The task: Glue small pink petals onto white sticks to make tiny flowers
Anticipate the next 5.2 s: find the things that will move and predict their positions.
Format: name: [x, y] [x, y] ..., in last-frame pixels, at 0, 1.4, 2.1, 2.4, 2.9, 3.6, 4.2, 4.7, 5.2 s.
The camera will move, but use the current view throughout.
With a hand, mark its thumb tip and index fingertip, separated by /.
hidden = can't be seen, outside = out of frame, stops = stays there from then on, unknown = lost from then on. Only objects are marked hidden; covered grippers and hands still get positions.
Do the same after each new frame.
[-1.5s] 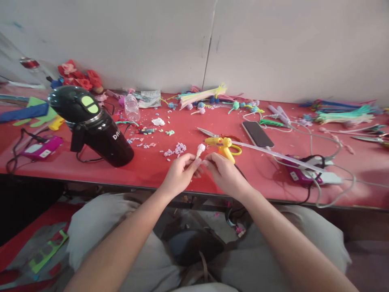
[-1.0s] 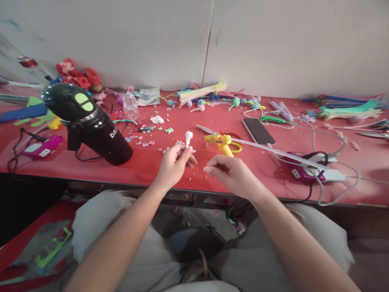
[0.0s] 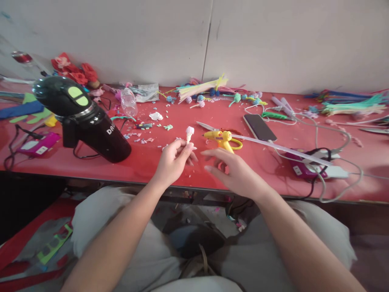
white stick with pink flower head: [190, 134] [204, 142] [207, 145] [208, 145] [209, 148] [211, 149] [209, 147] stops
left hand: [197, 142]/[194, 151] [214, 151]/[205, 162] [213, 153]/[209, 160] [212, 155]/[210, 161] [212, 158]/[211, 164] [215, 159]/[211, 166] [217, 158]/[213, 154] [214, 159]/[213, 154] [211, 153]/[212, 154]
right hand: [203, 167]/[203, 166] [207, 149]/[210, 163] [217, 148]/[218, 152] [217, 149]/[216, 152] [216, 148]/[217, 151] [219, 147]/[220, 150] [216, 151]/[215, 154] stops

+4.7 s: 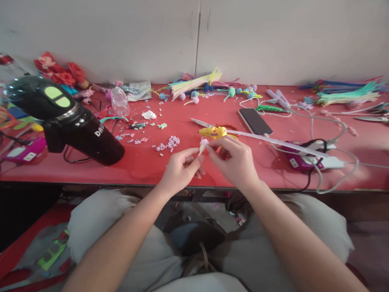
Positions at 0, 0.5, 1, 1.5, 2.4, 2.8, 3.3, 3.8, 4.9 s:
white stick with pink flower head: [203, 145] [201, 144] [191, 138] [186, 141] [179, 146] [179, 146] [179, 145] [176, 143] [164, 138]
yellow hot glue gun: [218, 133] [218, 133] [218, 135] [216, 142] [211, 151] [210, 151] [211, 150] [212, 148] [213, 136]
left hand: [209, 157]/[208, 152] [205, 151]/[207, 152] [190, 146]/[192, 157] unknown
right hand: [210, 148]/[208, 151] [212, 148]/[211, 152] [211, 144]/[220, 146] [205, 150]/[206, 149] [198, 156]/[197, 157] [198, 156]/[196, 155] [198, 155]/[196, 155] [201, 151]/[202, 152] [184, 149]/[181, 147]

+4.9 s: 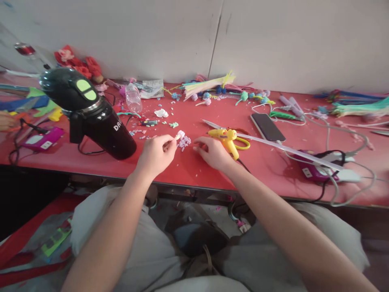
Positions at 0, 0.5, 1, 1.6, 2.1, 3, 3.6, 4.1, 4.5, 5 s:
white stick with pink flower head: [180, 135] [181, 136] [181, 138] [206, 143] [207, 144] [181, 129] [199, 137] [210, 141] [212, 142] [208, 142]
small pink petal: hidden hidden hidden hidden hidden [187, 145] [213, 155] [210, 153] [212, 153] [215, 149]
left hand: [176, 141]/[174, 151] [177, 143]/[175, 153] [177, 144]/[175, 153] [203, 151]/[199, 159] [204, 152]/[200, 160] [179, 136]/[178, 145] [197, 144]/[194, 154] [207, 149]/[203, 159] [210, 148]/[205, 162] [206, 149]/[201, 160]
right hand: [196, 149]/[193, 146] [192, 144]/[190, 146] [193, 148]/[193, 150] [203, 158]/[204, 162] [206, 156]/[205, 160] [189, 145]/[189, 147] [211, 153]/[211, 154] [210, 151]/[209, 154] [212, 152]/[209, 160] [218, 149]/[218, 154]

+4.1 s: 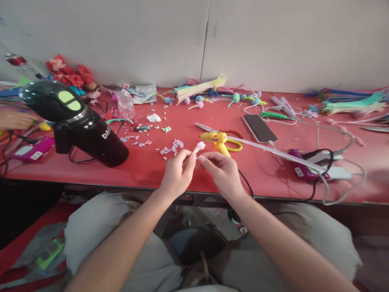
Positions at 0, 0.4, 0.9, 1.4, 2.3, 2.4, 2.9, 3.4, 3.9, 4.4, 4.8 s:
white stick with pink flower head: [199, 147] [200, 148] [197, 148] [200, 152] [201, 153] [201, 153] [202, 154] [202, 155] [202, 157] [203, 158] [194, 152]
left hand: [196, 155]/[194, 164] [198, 154]/[195, 168] [195, 155]/[191, 166] [198, 158]/[196, 167] [198, 160]/[197, 168] [199, 160]/[196, 168] [198, 160]/[196, 168] [200, 160]/[201, 162] [200, 162]/[200, 166] [201, 163]/[200, 168] [195, 155]/[190, 168]
right hand: [199, 157]/[199, 160] [200, 158]/[199, 165] [207, 155]/[208, 160] [207, 154]/[206, 159] [209, 153]/[209, 160] [209, 153]/[209, 159] [211, 153]/[211, 154] [208, 159]/[206, 155] [205, 161]/[205, 157] [204, 161]/[205, 157] [218, 155]/[224, 166]

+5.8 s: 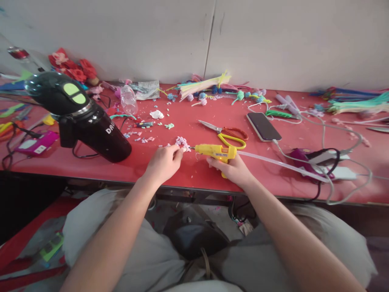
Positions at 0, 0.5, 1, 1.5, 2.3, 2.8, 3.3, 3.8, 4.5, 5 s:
white stick with pink flower head: [185, 148] [186, 149] [186, 150] [186, 149] [177, 141] [172, 140] [173, 139] [205, 150] stops
yellow hot glue gun: [221, 152] [218, 153] [217, 154] [217, 153] [224, 142] stops
small pink petal: hidden hidden hidden hidden hidden hidden [182, 147] [203, 159] [205, 159] [209, 156]
left hand: [182, 150]/[180, 159] [184, 151]/[180, 161] [185, 151]/[179, 161] [183, 151]/[180, 160] [173, 144]/[168, 155] [170, 142]/[165, 154] [170, 142]/[167, 153] [203, 154]/[199, 164] [207, 152]/[199, 167] [203, 153]/[198, 167]
right hand: [207, 159]/[208, 160] [205, 158]/[203, 159] [205, 158]/[201, 157] [205, 157]/[202, 156] [216, 153]/[226, 150] [181, 157]/[182, 155] [183, 152]/[182, 155] [204, 159]/[206, 166] [205, 158]/[206, 165] [213, 156]/[213, 160]

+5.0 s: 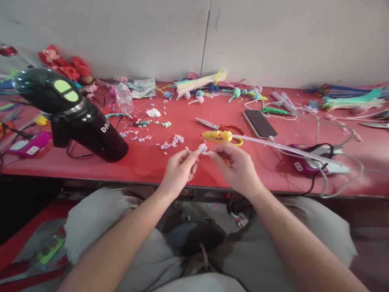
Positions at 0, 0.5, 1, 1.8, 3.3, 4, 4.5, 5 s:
white stick with pink flower head: [202, 149] [204, 151] [205, 153] [206, 152] [203, 149] [191, 148] [183, 146] [185, 146]
yellow hot glue gun: [222, 137] [222, 137] [222, 137] [222, 137] [222, 137] [220, 138] [219, 148] [218, 148]
left hand: [200, 151]/[195, 165] [203, 153]/[196, 167] [204, 155]/[198, 168] [204, 155]/[198, 168] [202, 152]/[197, 164] [187, 149]/[186, 156] [181, 147]/[181, 150] [183, 148]/[182, 153]
right hand: [210, 153]/[210, 158] [211, 153]/[211, 158] [214, 152]/[214, 157] [213, 155]/[211, 157] [219, 152]/[217, 156] [213, 146]/[221, 146] [209, 154]/[214, 164] [208, 155]/[214, 162]

